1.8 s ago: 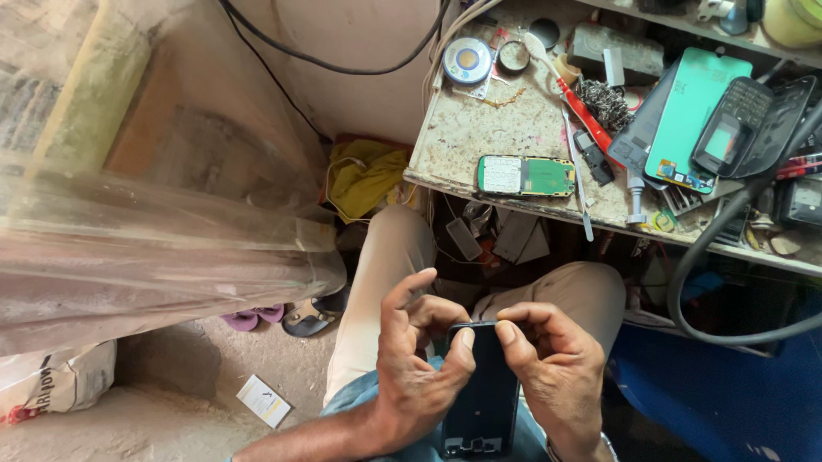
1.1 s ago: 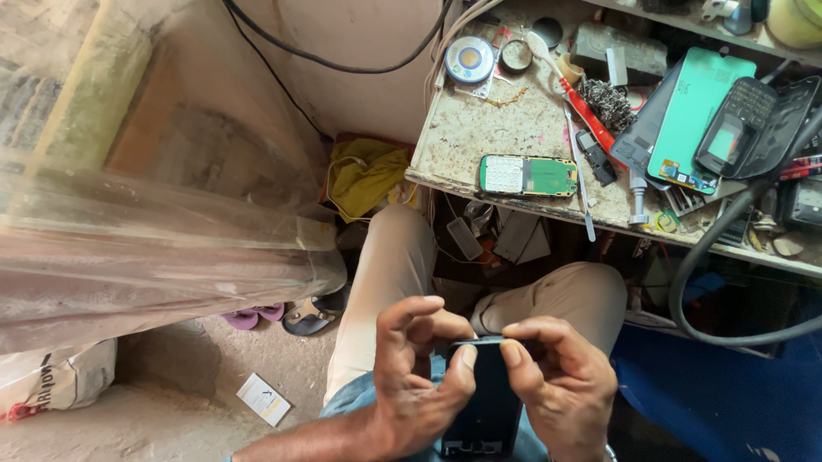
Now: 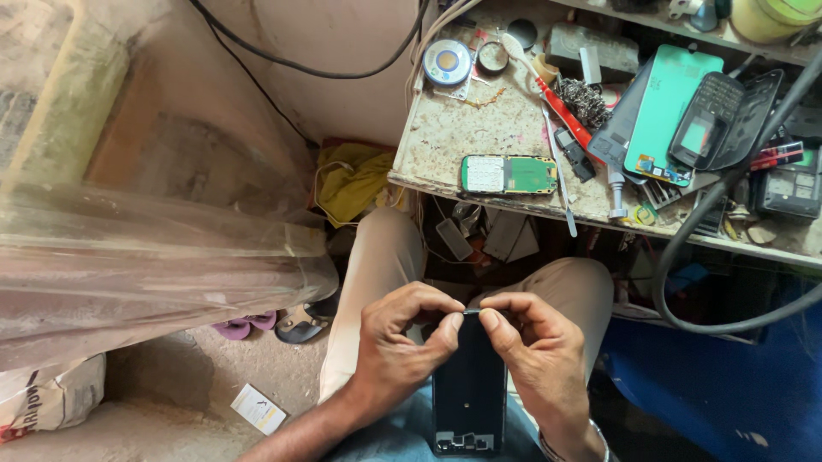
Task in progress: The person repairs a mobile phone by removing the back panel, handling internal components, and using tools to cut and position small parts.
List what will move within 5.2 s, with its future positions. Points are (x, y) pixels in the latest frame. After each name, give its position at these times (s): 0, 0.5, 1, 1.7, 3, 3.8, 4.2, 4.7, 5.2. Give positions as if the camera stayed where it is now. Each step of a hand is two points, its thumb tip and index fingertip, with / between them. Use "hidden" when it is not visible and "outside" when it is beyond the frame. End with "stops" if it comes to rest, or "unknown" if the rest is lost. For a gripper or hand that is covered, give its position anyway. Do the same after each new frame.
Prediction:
black smartphone display frame: (469, 384) (464, 381) (465, 379) (461, 376) (506, 147) stops
tiny thin dark strip: (471, 311) (467, 306) (428, 284) (426, 271) (428, 260) (471, 269) (479, 278) (478, 280) (473, 301)
left hand: (457, 319)/(455, 309) (450, 313)/(447, 308) (415, 286)/(419, 279) (408, 273)/(415, 268) (413, 266)/(416, 263) (456, 267)/(459, 257) (468, 281)/(473, 270) (466, 283)/(474, 283) (467, 306)/(470, 317)
right hand: (488, 320)/(485, 305) (488, 314)/(479, 301) (488, 311)/(478, 298) (481, 305)/(472, 293) (525, 79)/(534, 70) (501, 264)/(484, 277) (493, 282)/(482, 282) (485, 299)/(473, 297) (489, 299)/(479, 298)

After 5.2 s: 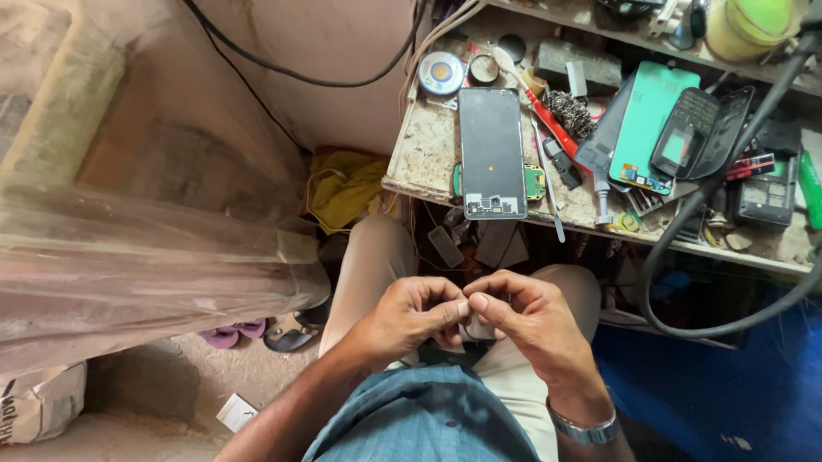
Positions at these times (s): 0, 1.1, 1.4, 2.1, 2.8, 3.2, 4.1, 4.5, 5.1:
left hand: (462, 305)/(465, 316) (460, 306)/(468, 319) (459, 308)/(465, 318) (447, 288)/(453, 292) (446, 296)/(449, 298) (439, 292)/(442, 297) (446, 295)/(447, 293) (448, 295)/(445, 298) (446, 294)/(443, 299)

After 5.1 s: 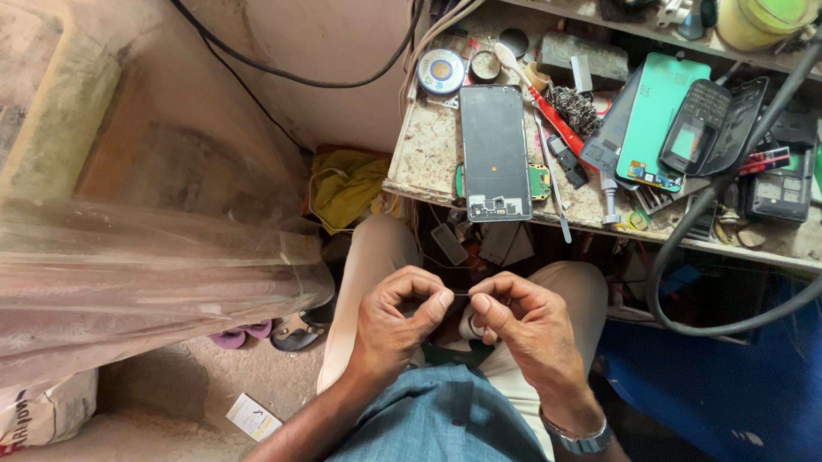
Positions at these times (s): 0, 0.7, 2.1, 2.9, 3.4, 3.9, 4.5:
tiny thin dark strip: (462, 294) (475, 295) (478, 256) (453, 270) (452, 281) (451, 287) (453, 292)
dark-handled scissors: hidden hidden hidden hidden (544, 377) (472, 345) (471, 342)
left hand: (447, 299)/(444, 304) (468, 316)/(469, 304) (466, 253)/(472, 253) (440, 268)/(447, 267) (441, 281)/(449, 279) (441, 294)/(445, 291) (444, 297)/(448, 298)
right hand: (480, 301)/(473, 293) (489, 294)/(481, 293) (709, 272)/(725, 266) (566, 449)/(564, 420) (537, 428)/(543, 372) (455, 399)/(476, 324) (453, 391)/(475, 323)

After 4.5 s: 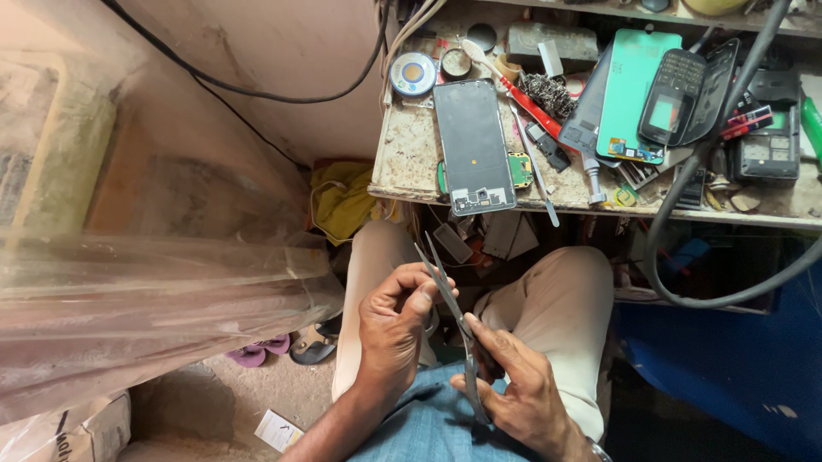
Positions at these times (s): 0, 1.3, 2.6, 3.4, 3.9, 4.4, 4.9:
tiny thin dark strip: (439, 285) (447, 296) (446, 301) (386, 288) hidden hidden hidden
dark-handled scissors: (464, 332) (466, 343) (466, 341) (681, 276) outside outside outside
green-handled cutting pliers: (812, 126) (812, 126) (812, 126) (812, 126) (812, 126) (812, 126) (809, 143)
left hand: (430, 290)/(435, 291) (439, 298)/(443, 303) (443, 304)/(449, 311) (371, 288)/(376, 292) (359, 291)/(360, 282) (376, 294)/(373, 301) (396, 301)/(403, 304)
right hand: (450, 382)/(467, 314) (451, 382)/(466, 325) (449, 388)/(470, 326) (705, 289)/(682, 272) outside outside (783, 175)/(787, 168)

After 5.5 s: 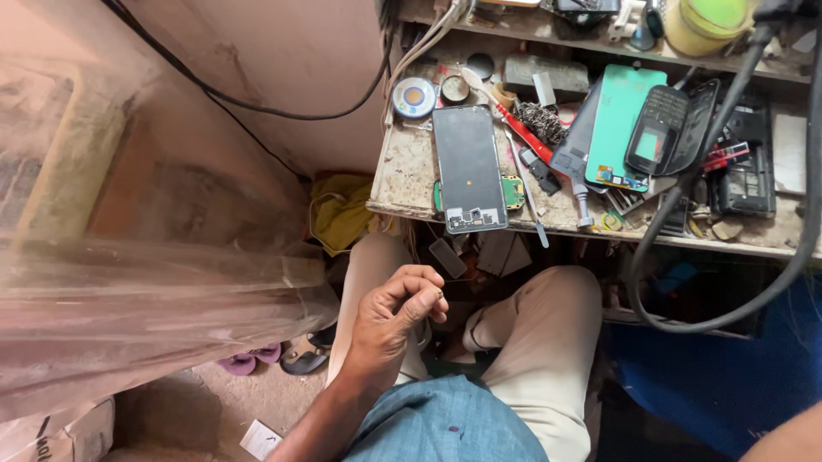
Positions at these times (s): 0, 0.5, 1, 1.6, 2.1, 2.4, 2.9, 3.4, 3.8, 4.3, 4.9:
tiny thin dark strip: (439, 294) (444, 304) (452, 321) (455, 337) (454, 340) (452, 341) (452, 343) (448, 334) (446, 319) hidden hidden
green-handled cutting pliers: (642, 269) (510, 365) (472, 365) (471, 391) (473, 391) (473, 390) (473, 391) (479, 382) (511, 349) (792, 304) outside
left hand: (431, 295)/(439, 302) (435, 305)/(442, 316) (442, 320)/(449, 327) (443, 335)/(448, 341) (443, 338)/(450, 343) (443, 336)/(449, 343) (441, 338)/(448, 345) (440, 335)/(448, 339) (437, 320)/(439, 326) (407, 320)/(407, 320) (405, 312)/(408, 312)
right hand: (683, 235)/(693, 222) (525, 368)/(493, 350) (483, 380)/(459, 349) (500, 375)/(452, 381) (500, 374)/(456, 384) (499, 372)/(458, 386) (492, 372)/(459, 391) (496, 371)/(464, 378) (522, 353)/(495, 336) (726, 310)/(753, 294) (818, 152)/(812, 141)

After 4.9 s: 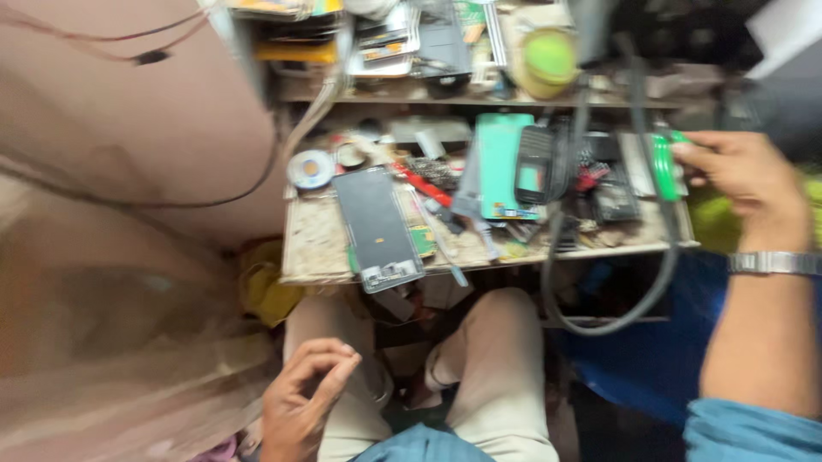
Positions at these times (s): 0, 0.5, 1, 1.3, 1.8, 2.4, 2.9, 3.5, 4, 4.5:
tiny thin dark strip: hidden (371, 289) (394, 253) (402, 254) (398, 250) (379, 250) (335, 254) (336, 250) stops
red and black glue tube: (590, 177) (590, 177) (590, 177) (590, 177) (590, 177) (590, 177) (590, 177) (590, 177) (674, 151) (475, 335)
left hand: (345, 371)/(349, 370) (364, 300)/(366, 293) (384, 257)/(390, 254) (393, 262)/(397, 263) (388, 271)/(382, 254) (373, 263)/(366, 251) (335, 266)/(329, 257) (326, 264)/(321, 254) (301, 267)/(292, 260) (436, 354)/(432, 326)
right hand: (678, 150)/(672, 141) (686, 152)/(693, 146) (473, 258)/(472, 241) (413, 263)/(406, 242) (416, 259)/(413, 244) (413, 254)/(408, 238) (562, 269)/(564, 248) (629, 195)/(637, 186) (662, 187)/(676, 185) (493, 339)/(487, 319)

